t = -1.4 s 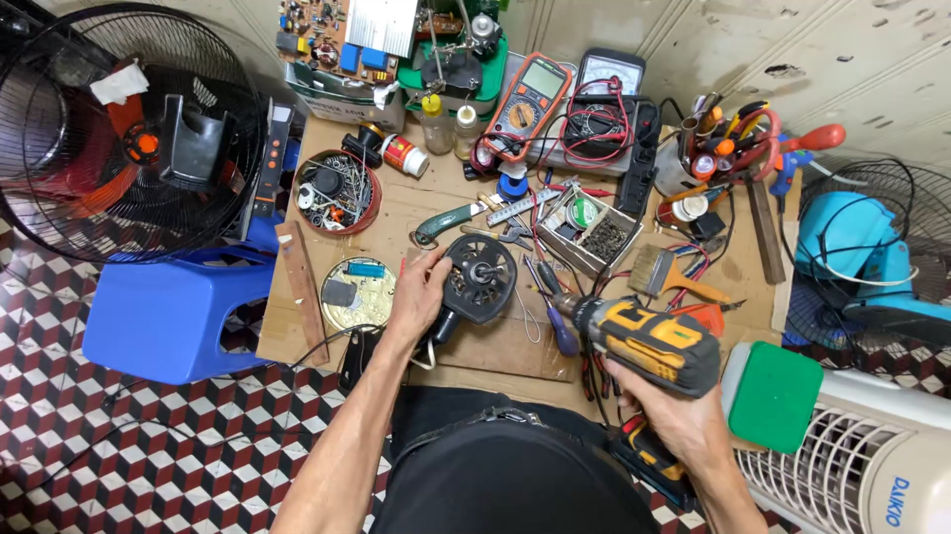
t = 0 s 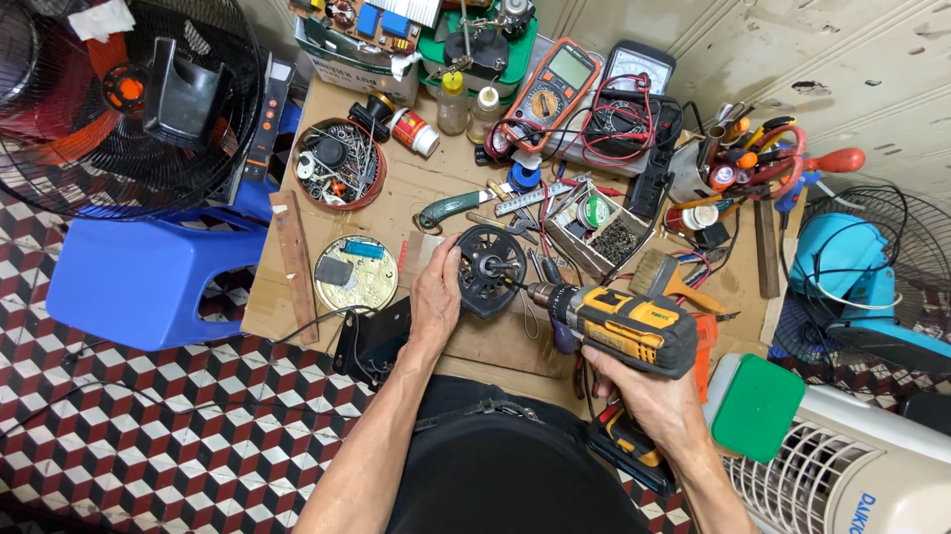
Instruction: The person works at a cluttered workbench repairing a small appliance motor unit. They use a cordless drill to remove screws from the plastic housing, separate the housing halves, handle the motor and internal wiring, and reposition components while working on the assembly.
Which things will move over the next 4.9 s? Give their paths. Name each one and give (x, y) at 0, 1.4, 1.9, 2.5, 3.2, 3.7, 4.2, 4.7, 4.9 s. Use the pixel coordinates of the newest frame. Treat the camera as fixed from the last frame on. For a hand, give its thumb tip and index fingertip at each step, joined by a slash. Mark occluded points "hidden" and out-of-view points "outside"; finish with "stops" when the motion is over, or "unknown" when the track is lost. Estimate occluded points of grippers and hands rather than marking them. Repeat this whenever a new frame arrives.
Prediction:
yellow and black cordless drill: (627, 329) (617, 295) (617, 302) (609, 293) (616, 281) (588, 253) (571, 242) (570, 224) (572, 217)
right hand: (590, 353)/(595, 342) (577, 328)/(581, 298) (574, 336)/(579, 306) (568, 329)/(572, 293) (570, 325)/(579, 297) (550, 291)/(559, 281) (533, 283)/(546, 257) (538, 268)/(548, 240) (543, 261)/(546, 241)

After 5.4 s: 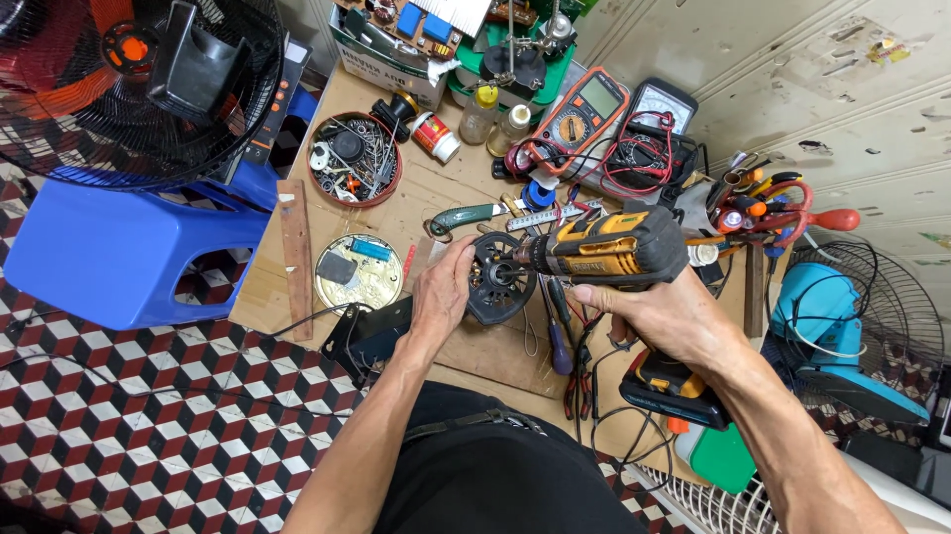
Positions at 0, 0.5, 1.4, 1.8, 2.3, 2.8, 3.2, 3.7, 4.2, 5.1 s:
yellow and black cordless drill: (609, 251) (605, 249) (587, 239) (586, 237) (577, 244) (660, 356) (640, 431) (618, 384) stops
round black vented motor cover: (499, 277) (499, 276) (501, 276) (500, 277) (492, 274) (487, 266) (484, 268) (478, 262) (480, 259) (465, 256)
left hand: (468, 251)/(472, 236) (470, 251)/(471, 235) (485, 271)/(483, 245) (485, 269)/(483, 250) (479, 263)/(477, 244) (473, 255)/(469, 243) (465, 251)/(463, 237) (456, 238)/(455, 244) (461, 237)/(458, 238) (409, 228)/(426, 231)
right hand: (575, 294)/(579, 279) (575, 290)/(575, 265) (565, 288)/(567, 270) (564, 289)/(568, 266) (549, 286)/(563, 263) (593, 376)/(597, 365) (646, 421)/(633, 408) (595, 402)/(602, 423) (491, 279)/(505, 265) (435, 275)/(442, 268)

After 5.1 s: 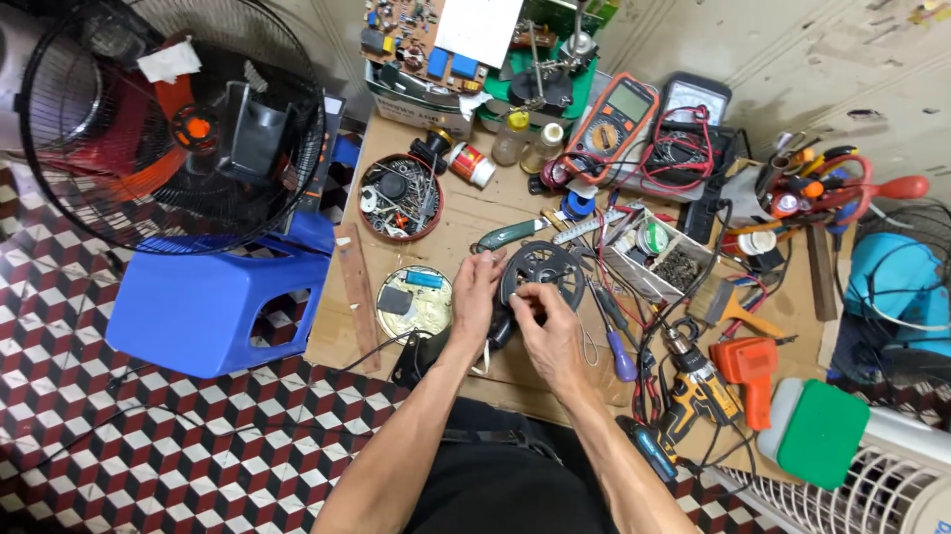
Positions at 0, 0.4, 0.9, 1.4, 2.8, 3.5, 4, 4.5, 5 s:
round black vented motor cover: (542, 279) (546, 279) (546, 272) (545, 276) (410, 200) stops
metal fan motor with shaft: hidden hidden hidden hidden (550, 284) (556, 287) (552, 289) (544, 292) (555, 305)
black plastic fan neck housing: (419, 357) (419, 357) (419, 357) (419, 357) (511, 329) (515, 332) (507, 334) (485, 349) (488, 360)
left hand: (482, 256)/(497, 256) (473, 262)/(488, 263) (436, 282)/(438, 291) (511, 270)/(506, 272) (531, 345)/(511, 300) (527, 338)/(514, 305) (518, 346)/(507, 303) (501, 356)/(481, 331) (510, 376)/(491, 334)
right hand: (516, 299)/(522, 292) (497, 301)/(497, 288) (525, 296)/(519, 292) (509, 327)/(508, 315) (577, 320)/(598, 294) (575, 279)/(577, 275) (575, 279)/(574, 276) (573, 281)/(572, 278) (604, 308)/(600, 305)

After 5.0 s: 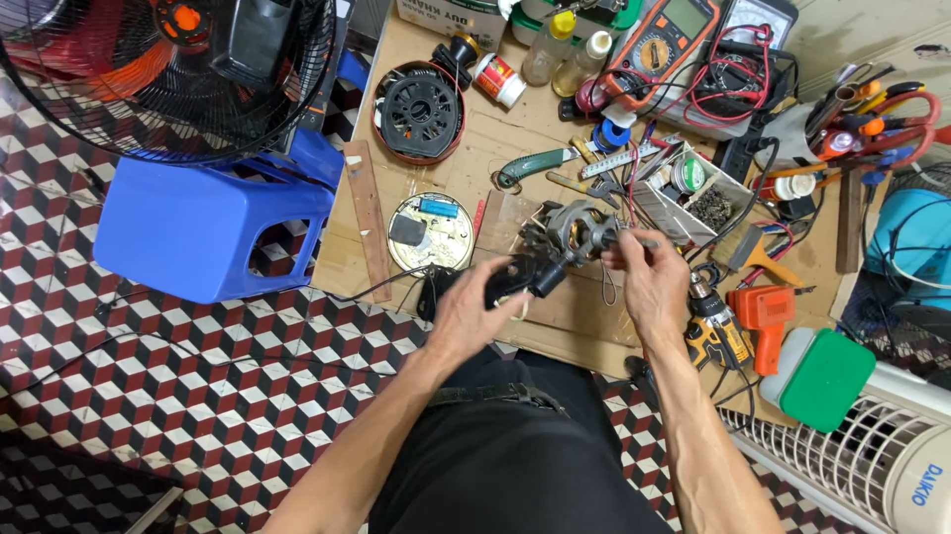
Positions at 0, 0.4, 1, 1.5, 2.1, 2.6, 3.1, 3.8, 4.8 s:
yellow and black cordless drill: (713, 323) (713, 323) (713, 323) (713, 323) (713, 323) (713, 323) (701, 344) (703, 340) (761, 441)
metal fan motor with shaft: (576, 230) (574, 252) (574, 235) (575, 236) (575, 236) (575, 236) (567, 238) (570, 236) (565, 242)
black plastic fan neck housing: (505, 283) (532, 310) (542, 292) (542, 290) (543, 289) (522, 304) stops
left hand: (525, 303)/(504, 260) (517, 339)/(515, 293) (527, 313)/(531, 267) (526, 319)/(532, 265) (544, 311)/(533, 262) (516, 265)/(509, 260) (510, 257)/(513, 259) (525, 246)/(507, 233) (541, 228)/(524, 234)
right hand: (628, 236)/(621, 234) (644, 279)/(633, 277) (635, 260)/(618, 259) (574, 302)/(570, 296) (584, 314)/(582, 305) (683, 360)/(662, 360) (691, 372)/(691, 370) (664, 349)/(668, 352) (734, 443)/(709, 430)

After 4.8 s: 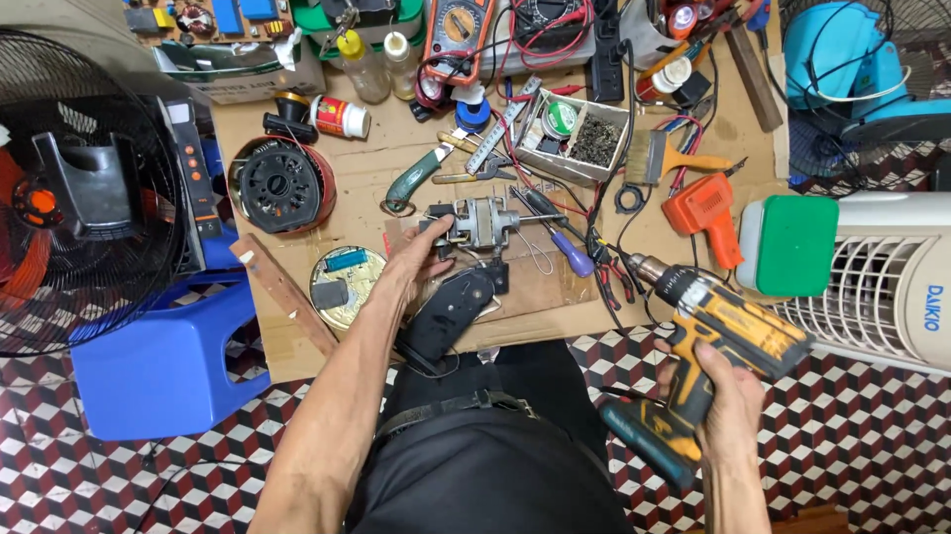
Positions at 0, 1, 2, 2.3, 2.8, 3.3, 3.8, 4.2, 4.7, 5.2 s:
yellow and black cordless drill: (721, 329) (594, 338) (564, 348) (574, 349) (525, 396) (495, 400) (482, 405) (480, 400) stops
left hand: (447, 221)/(441, 232) (444, 223)/(440, 232) (445, 225)/(440, 232) (446, 220)/(439, 233) (441, 217)/(438, 237) (437, 212)/(433, 235) (437, 210)/(429, 235) (437, 210)/(430, 234) (444, 208)/(435, 229) (443, 202)/(436, 224)
right hand: (700, 342)/(679, 337) (569, 362)/(576, 349) (547, 371)/(560, 337) (552, 377)/(560, 356) (519, 402)/(546, 343) (490, 411)/(510, 354) (476, 410)/(501, 354) (474, 404)/(499, 349) (469, 406)/(499, 347) (503, 386)/(490, 347)

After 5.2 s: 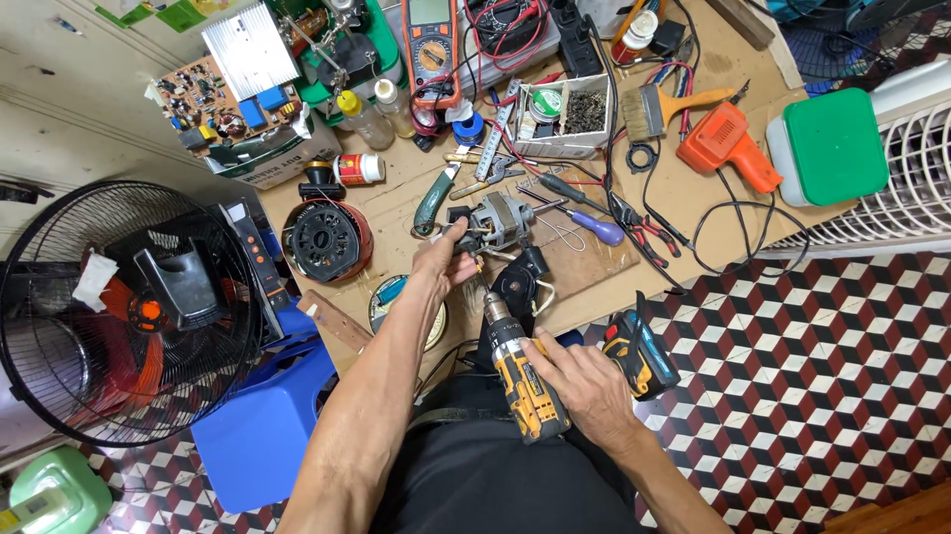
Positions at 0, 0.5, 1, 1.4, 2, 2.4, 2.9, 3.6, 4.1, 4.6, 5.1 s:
yellow and black cordless drill: (528, 386) (531, 382) (535, 379) (536, 381) (537, 384) (539, 385) (546, 393) (545, 395) (589, 380) (717, 262) (728, 238)
left hand: (464, 220)/(463, 242) (465, 215)/(467, 240) (468, 214)/(466, 237) (468, 215)/(466, 235) (465, 214)/(466, 234) (460, 234)/(467, 241) (475, 259)/(477, 256) (480, 265)/(480, 262) (476, 265)/(474, 259) (481, 271)/(473, 261) (495, 282)/(487, 269)
right hand: (551, 374)/(527, 338) (551, 371)/(531, 335) (556, 370)/(529, 327) (555, 371)/(530, 328) (554, 373)/(530, 332) (558, 372)/(528, 336) (565, 379)/(534, 342) (560, 387)/(532, 343) (604, 391)/(582, 332) (706, 287)/(712, 228) (721, 263)/(724, 215)

